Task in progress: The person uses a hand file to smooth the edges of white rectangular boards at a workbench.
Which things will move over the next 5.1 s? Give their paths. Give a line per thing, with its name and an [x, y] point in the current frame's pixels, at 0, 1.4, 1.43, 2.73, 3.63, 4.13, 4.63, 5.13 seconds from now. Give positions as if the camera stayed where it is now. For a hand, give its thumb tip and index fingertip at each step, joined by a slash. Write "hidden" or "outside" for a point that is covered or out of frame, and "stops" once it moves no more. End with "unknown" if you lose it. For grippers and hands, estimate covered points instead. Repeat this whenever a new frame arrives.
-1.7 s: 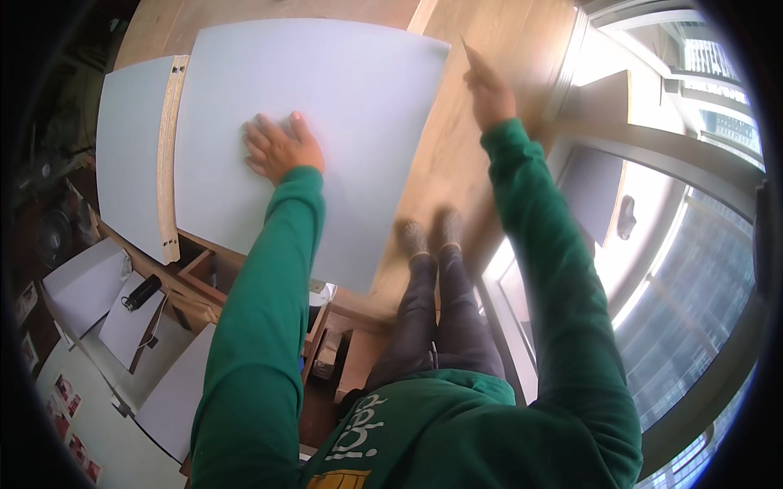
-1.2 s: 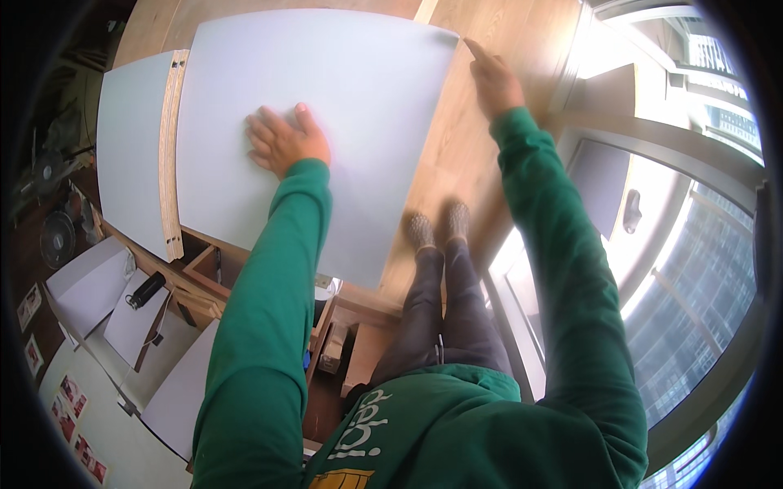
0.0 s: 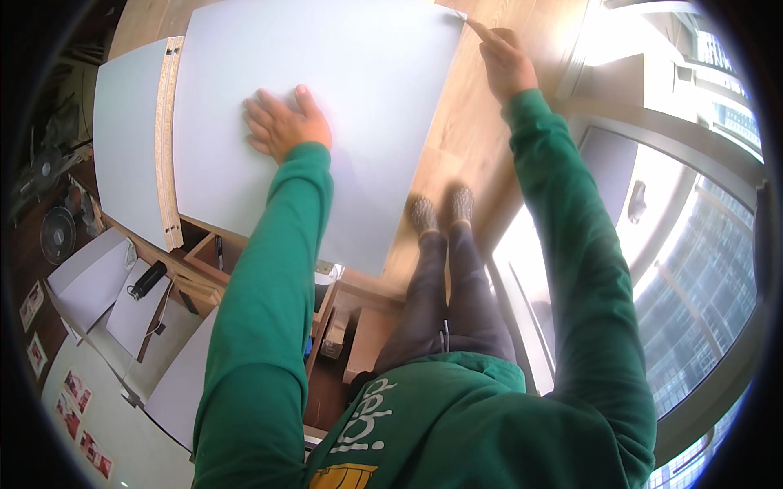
yellow and black utility knife: [488, 38] [487, 50] [488, 50] [421, 278] [439, 223] [428, 285] [491, 89] [471, 144]
right hand: [483, 45]/[468, 23] [480, 52]/[475, 30] [480, 52]/[475, 31] [413, 289]/[396, 277] [432, 229]/[409, 218] [419, 295]/[399, 281] [487, 99]/[475, 72] [466, 146]/[435, 129]

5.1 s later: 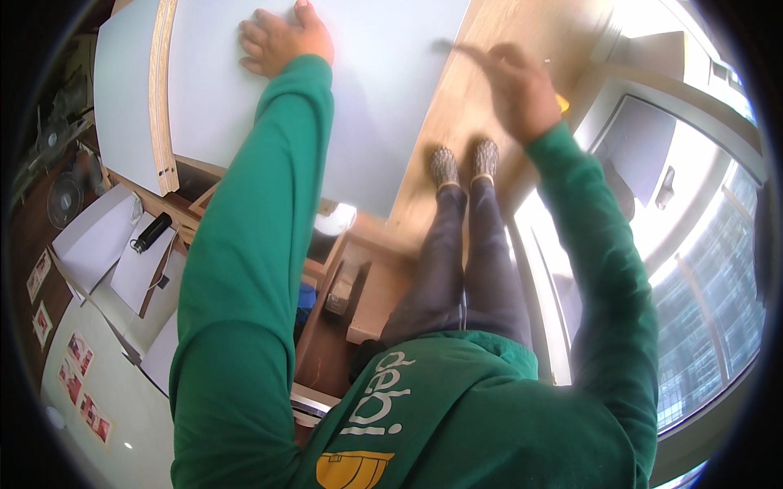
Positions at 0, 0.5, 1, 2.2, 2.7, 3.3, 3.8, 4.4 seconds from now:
yellow and black utility knife: [504, 70] [435, 229] [477, 109] [426, 228] [511, 172] [516, 189] [519, 189] [511, 195]
left hand: [301, 3]/[255, 11] [298, 4]/[252, 14] [297, 5]/[252, 14] [295, 2]/[251, 12] [382, 17]/outside [371, 275]/[390, 250] [412, 155]/[409, 89] [421, 143]/[398, 77]
right hand: [497, 73]/[461, 48] [426, 246]/[395, 227] [470, 113]/[466, 88] [417, 243]/[398, 228] [500, 174]/[502, 156] [511, 192]/[513, 173] [515, 193]/[516, 175] [511, 191]/[509, 179]

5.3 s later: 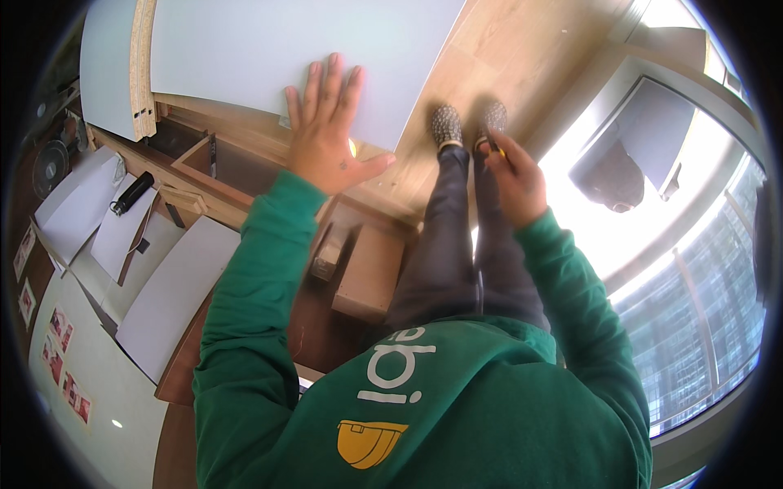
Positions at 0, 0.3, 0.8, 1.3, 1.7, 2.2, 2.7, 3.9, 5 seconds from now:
yellow and black utility knife: [502, 153] [502, 151] [503, 148] [502, 145] [501, 143] [507, 147] [519, 146] [545, 139] outside
left hand: [383, 152]/[359, 67] [382, 148]/[357, 66] [391, 154]/[357, 88] [404, 147]/[360, 92] [404, 145]/[365, 93] [398, 146]/[359, 80] [449, 31]/outside outside [441, 105]/[447, 40]
right hand: [492, 156]/[489, 131] [495, 153]/[493, 129] [499, 152]/[497, 128] [499, 148]/[495, 126] [498, 148]/[494, 126] [503, 151]/[502, 129] [516, 149]/[515, 127] [545, 143]/[544, 123] outside

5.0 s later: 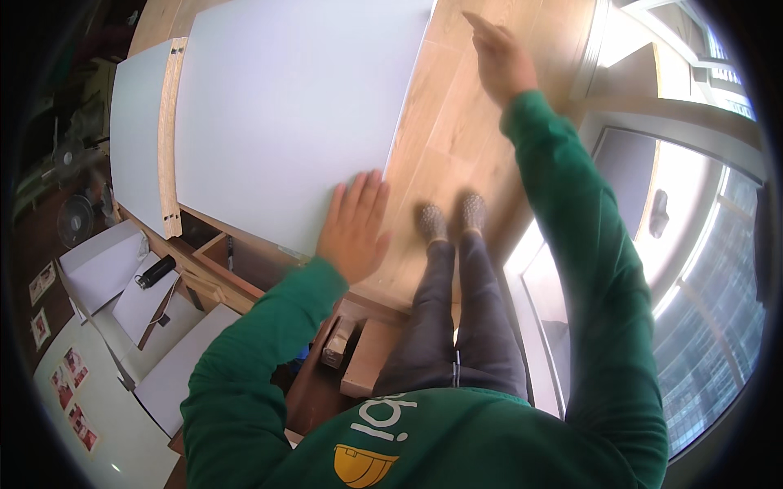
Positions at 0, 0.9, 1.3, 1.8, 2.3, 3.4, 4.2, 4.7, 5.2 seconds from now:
yellow and black utility knife: [492, 44] [469, 76] [427, 187] [440, 139] [445, 277] [493, 253] [528, 267] [579, 204] outside
right hand: [480, 42]/[467, 18] [458, 81]/[431, 60] [427, 195]/[389, 183] [438, 149]/[407, 128] [435, 279]/[413, 263] [488, 250]/[481, 232] [513, 257]/[508, 235] [547, 134]/[543, 136] outside

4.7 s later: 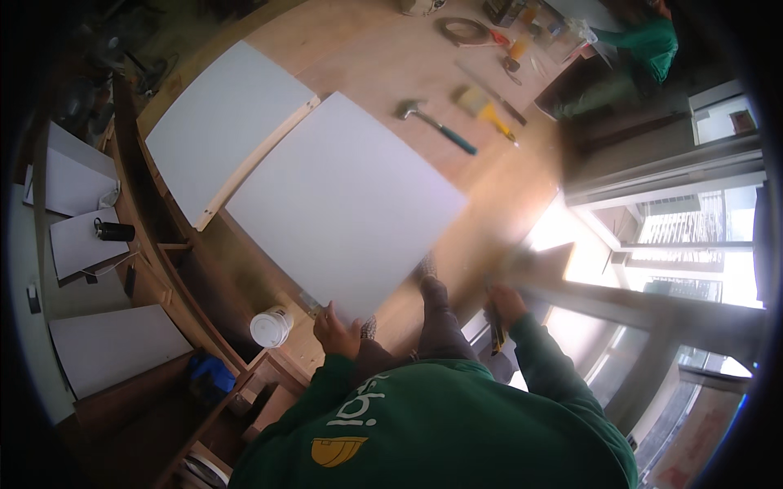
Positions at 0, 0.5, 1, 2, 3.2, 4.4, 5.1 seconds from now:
large white rectangular board: [343, 202] [343, 202] [343, 202] [343, 202] [342, 201] [271, 176] [434, 56]
yellow and black utility knife: [495, 324] [489, 129] [433, 91] [447, 94] stops
left hand: [357, 318]/[328, 299] [480, 259]/[475, 236] [414, 292]/[408, 302] [381, 292]/[349, 277] [311, 304]/[311, 316] [282, 295]/[290, 283] [296, 211]/[316, 199]
right hand: [489, 289]/[486, 290] [478, 133]/[478, 120] [434, 102]/[430, 91] [500, 154]/[501, 161] [455, 170]/[457, 144] [291, 97]/[267, 83] [662, 34]/[634, 8]

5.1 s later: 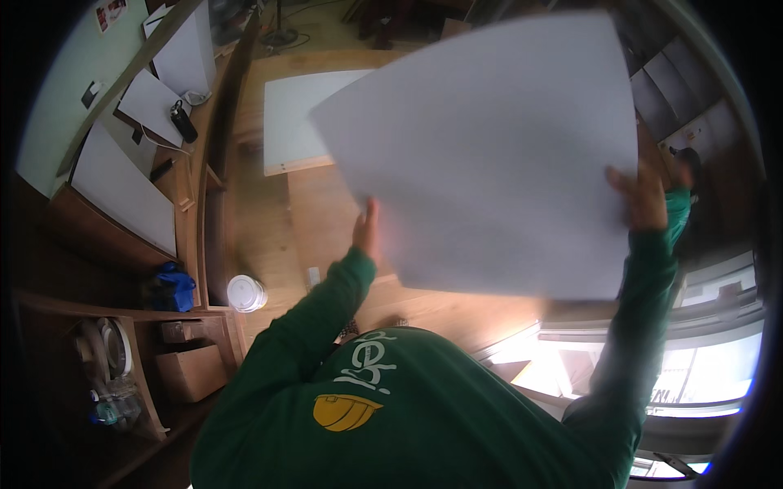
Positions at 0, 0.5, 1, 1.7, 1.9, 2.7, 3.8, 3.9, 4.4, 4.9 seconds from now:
large white rectangular board: [495, 159] [436, 259] [383, 262] [370, 247] [373, 248] [365, 249] stops
left hand: [369, 200]/[375, 207] [395, 201]/[370, 194] [360, 197]/[346, 184] [354, 178]/[340, 171] [357, 178]/[343, 170] [354, 179]/[342, 164] [400, 230]/[402, 209] stops
right hand: [606, 172]/[604, 160] [503, 312]/[494, 311] [435, 323]/[424, 319] [420, 305]/[405, 302] [416, 307]/[402, 304] [412, 306]/[395, 305] [441, 311]/[446, 305] [445, 305]/[452, 295] [449, 304]/[455, 289] [471, 284]/[470, 288]

